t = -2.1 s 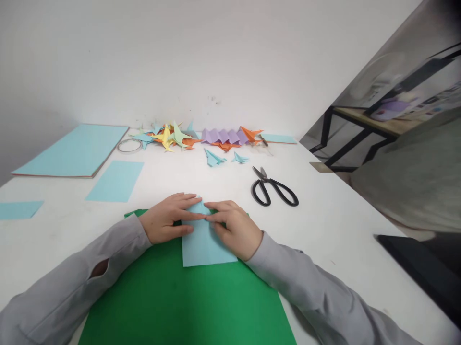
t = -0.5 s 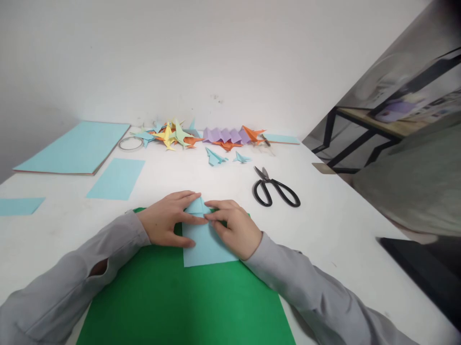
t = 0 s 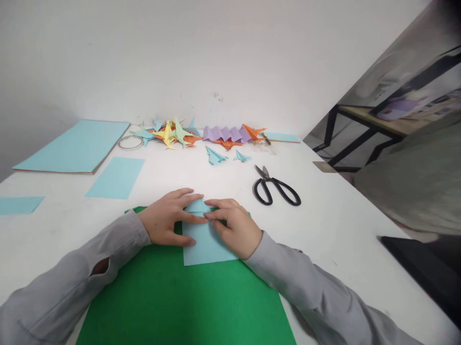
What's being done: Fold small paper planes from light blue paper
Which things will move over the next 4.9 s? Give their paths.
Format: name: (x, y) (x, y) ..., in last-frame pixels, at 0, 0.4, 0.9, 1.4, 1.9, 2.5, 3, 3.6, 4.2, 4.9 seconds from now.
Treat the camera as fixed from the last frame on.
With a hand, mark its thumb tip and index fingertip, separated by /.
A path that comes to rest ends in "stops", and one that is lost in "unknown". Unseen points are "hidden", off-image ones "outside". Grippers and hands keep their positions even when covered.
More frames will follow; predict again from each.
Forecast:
light blue paper being folded into a plane: (205, 236) (205, 236) (205, 236) (204, 236) (206, 236) (204, 236) (205, 235) (199, 221) stops
left hand: (192, 245)/(208, 222) (193, 242)/(207, 221) (192, 233)/(204, 212) (194, 240)/(207, 207) (194, 240)/(207, 211) (195, 239)/(206, 210) (194, 245)/(210, 218) (188, 214)/(199, 204) stops
right hand: (215, 219)/(201, 216) (216, 219)/(201, 217) (216, 219)/(200, 216) (214, 223)/(200, 219) (211, 209)/(203, 202) (210, 228)/(217, 225) (217, 246)/(230, 249) (223, 204)/(203, 204) (229, 211)/(225, 234) (223, 212)/(210, 207)

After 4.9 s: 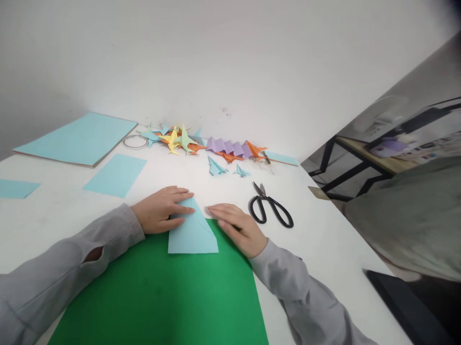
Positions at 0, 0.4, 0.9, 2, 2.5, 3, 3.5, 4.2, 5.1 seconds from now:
light blue paper being folded into a plane: (192, 231) (198, 232) (197, 228) (198, 240) stops
left hand: (183, 221)/(195, 213) (209, 232)/(204, 209) (209, 227)/(196, 208) (197, 220)/(199, 218) stops
right hand: (219, 223)/(206, 217) (203, 231)/(198, 218) (205, 228)/(199, 219) (197, 223)/(200, 198) (194, 221)/(200, 196) (196, 220)/(199, 199) (196, 222)/(200, 199) (195, 227)/(200, 206) (205, 217)/(199, 205)

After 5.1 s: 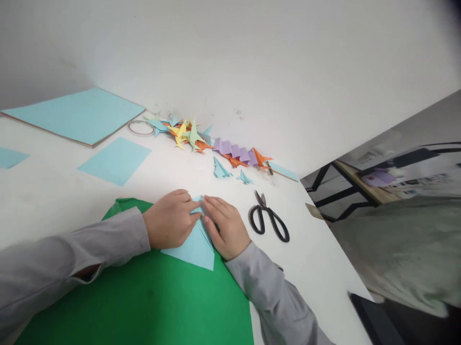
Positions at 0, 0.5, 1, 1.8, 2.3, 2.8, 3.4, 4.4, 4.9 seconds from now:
right hand: (205, 218)/(200, 204) (200, 217)/(197, 197) (196, 220)/(193, 205) (196, 221)/(194, 207) (203, 214)/(197, 200) stops

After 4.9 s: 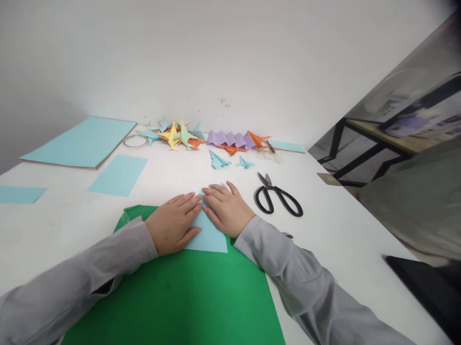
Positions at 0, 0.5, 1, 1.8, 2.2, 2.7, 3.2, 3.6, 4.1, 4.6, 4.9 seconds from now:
light blue paper being folded into a plane: (205, 230) (205, 231) (206, 231) (205, 230) (204, 229) (203, 229) (202, 229) (201, 229) (206, 227) (188, 269) (172, 286)
left hand: (200, 230)/(204, 206) (200, 230)/(204, 207) (200, 230)/(205, 207) (200, 230)/(204, 207) (200, 230)/(204, 206) (199, 235)/(200, 216) (190, 259)/(174, 263) (195, 216)/(181, 217) (200, 215)/(193, 208) (204, 221)/(192, 230) (203, 238)/(187, 241)
right hand: (205, 207)/(201, 199) (204, 207)/(200, 189) (203, 208)/(200, 190) (206, 205)/(201, 189) (205, 204)/(199, 189) (204, 203)/(199, 190) (205, 204)/(199, 191) (205, 203)/(199, 190) (205, 201)/(207, 190) (203, 215)/(207, 217) (201, 235)/(206, 236)

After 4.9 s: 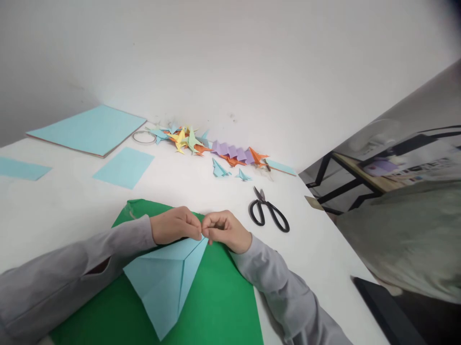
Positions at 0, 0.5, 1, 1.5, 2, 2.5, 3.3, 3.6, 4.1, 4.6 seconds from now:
light blue paper being folded into a plane: (169, 278) (154, 275) (155, 273) (171, 272) (193, 251) (221, 232) (176, 260) (174, 265) (176, 267) (185, 255)
left hand: (203, 237)/(187, 238) (200, 241)/(188, 243) (202, 234)/(193, 241) (206, 225)/(192, 233) (201, 219)/(192, 225) (197, 213)/(190, 222) (210, 233)/(187, 232) (209, 231)/(185, 229) (208, 227)/(202, 235) (209, 224)/(206, 235)
right hand: (200, 234)/(204, 236) (207, 240)/(211, 242) (201, 238)/(205, 242) (203, 220)/(211, 231) (225, 206)/(233, 218) (242, 198)/(250, 212) (208, 214)/(213, 226) (206, 215)/(210, 222) (206, 208)/(207, 223) (211, 203)/(210, 219)

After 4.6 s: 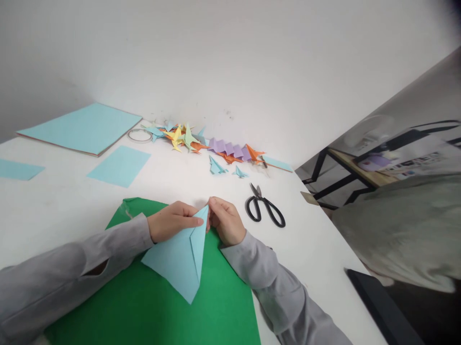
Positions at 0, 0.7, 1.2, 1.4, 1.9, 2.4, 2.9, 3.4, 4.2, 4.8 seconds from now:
light blue paper being folded into a plane: (182, 252) (196, 268) (197, 270) (198, 274) (201, 273) (198, 274) (196, 274) (196, 264) (186, 230) (199, 254)
left hand: (205, 221)/(204, 232) (202, 213)/(197, 217) (201, 215)/(198, 218) (202, 216)/(198, 220) (203, 209)/(200, 218) (203, 216)/(198, 220) (206, 214)/(197, 221) (202, 208)/(191, 214) (185, 182)/(173, 189) (196, 194)/(186, 207)
right hand: (207, 200)/(207, 216) (199, 214)/(205, 224) (193, 225)/(206, 227) (192, 228)/(205, 229) (194, 225)/(206, 228) (193, 227)/(204, 229) (194, 223)/(201, 227) (199, 221)/(204, 228) (210, 211)/(212, 221) (189, 228)/(203, 229)

